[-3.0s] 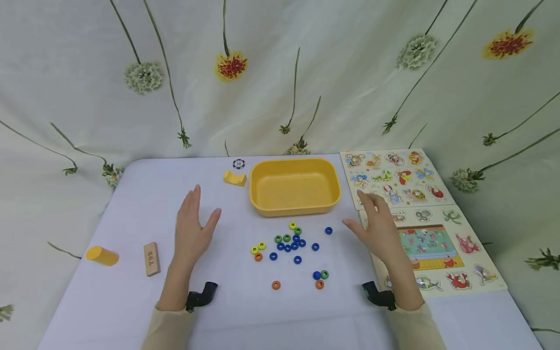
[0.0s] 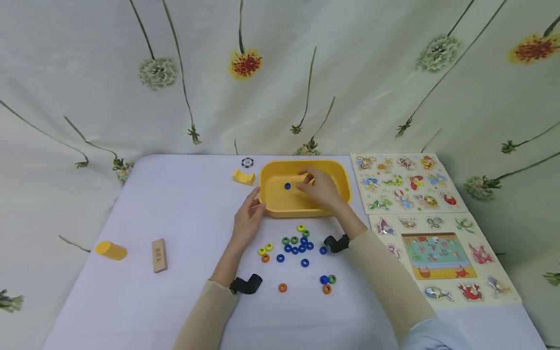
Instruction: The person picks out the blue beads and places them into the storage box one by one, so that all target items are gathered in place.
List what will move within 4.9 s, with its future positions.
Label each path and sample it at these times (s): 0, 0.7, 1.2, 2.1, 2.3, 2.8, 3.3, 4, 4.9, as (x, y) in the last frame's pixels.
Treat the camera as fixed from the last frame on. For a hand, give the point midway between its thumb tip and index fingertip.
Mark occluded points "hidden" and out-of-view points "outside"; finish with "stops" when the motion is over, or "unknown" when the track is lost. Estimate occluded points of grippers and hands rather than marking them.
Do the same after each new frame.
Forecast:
blue bead: (323, 250) (323, 250) (323, 250) (315, 189) (306, 180) (297, 184) stops
right hand: (287, 180) (302, 237) (309, 244) (302, 191) (293, 182) (284, 185) (296, 180) (297, 233) (298, 245)

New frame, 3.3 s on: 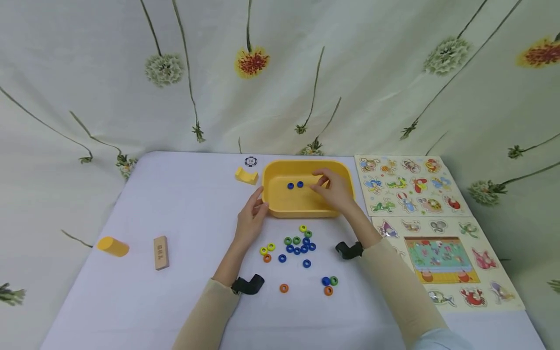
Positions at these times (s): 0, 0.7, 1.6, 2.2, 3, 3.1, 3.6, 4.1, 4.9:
blue bead: (312, 246) (312, 246) (313, 245) (315, 178) (309, 183) stops
right hand: (300, 180) (300, 233) (301, 246) (303, 180) (297, 184) (297, 184) (304, 183) (294, 232) (294, 265)

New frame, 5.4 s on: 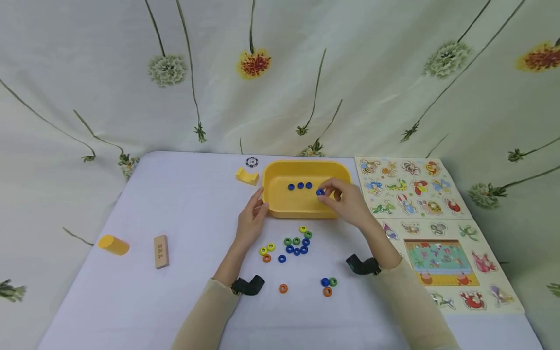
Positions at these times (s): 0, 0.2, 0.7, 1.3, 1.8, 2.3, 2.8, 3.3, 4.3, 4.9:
blue bead: (320, 193) (319, 177) (316, 184) stops
blue bead: (326, 282) (326, 282) (326, 282) (326, 282) (326, 282) (326, 282) (325, 278) (319, 202) (295, 190) (295, 190)
right hand: (307, 196) (307, 179) (304, 186) (310, 182) (305, 222) (310, 265) (311, 279) (306, 204) (285, 191) (302, 203)

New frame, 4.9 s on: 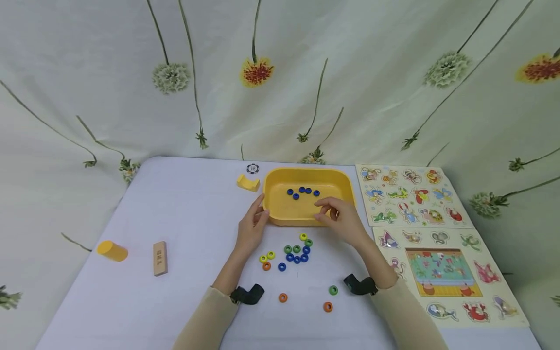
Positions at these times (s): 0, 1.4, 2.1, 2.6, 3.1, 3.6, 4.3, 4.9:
blue bead: (304, 258) (303, 253) (304, 189) (302, 195) stops
blue bead: (306, 250) (306, 250) (306, 250) (306, 250) (306, 250) (306, 250) (306, 249) (312, 199)
right hand: (303, 210) (291, 253) (293, 191) (289, 197) (298, 193) (294, 241) (291, 251) (298, 203)

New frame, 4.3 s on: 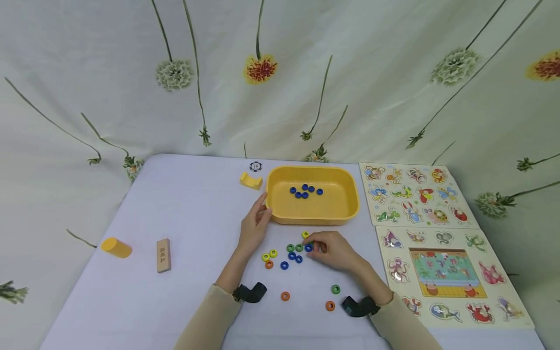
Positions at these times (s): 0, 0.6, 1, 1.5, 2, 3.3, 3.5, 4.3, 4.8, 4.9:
blue bead: (309, 248) (316, 198) (315, 192) (313, 196) stops
blue bead: (299, 259) (299, 259) (299, 259) (299, 259) (299, 259) (298, 257) (309, 225) (319, 196) stops
right hand: (293, 249) (301, 202) (301, 194) (299, 197) (310, 199) (286, 257) (297, 227) (308, 197) (314, 194) (313, 201)

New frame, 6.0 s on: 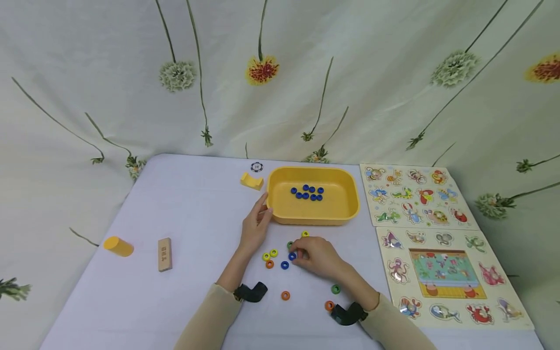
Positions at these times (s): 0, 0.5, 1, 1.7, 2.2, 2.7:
blue bead: (292, 256) (314, 199) (304, 198) stops
right hand: (280, 256) (301, 202) (293, 201) (304, 216) (277, 254) (272, 264)

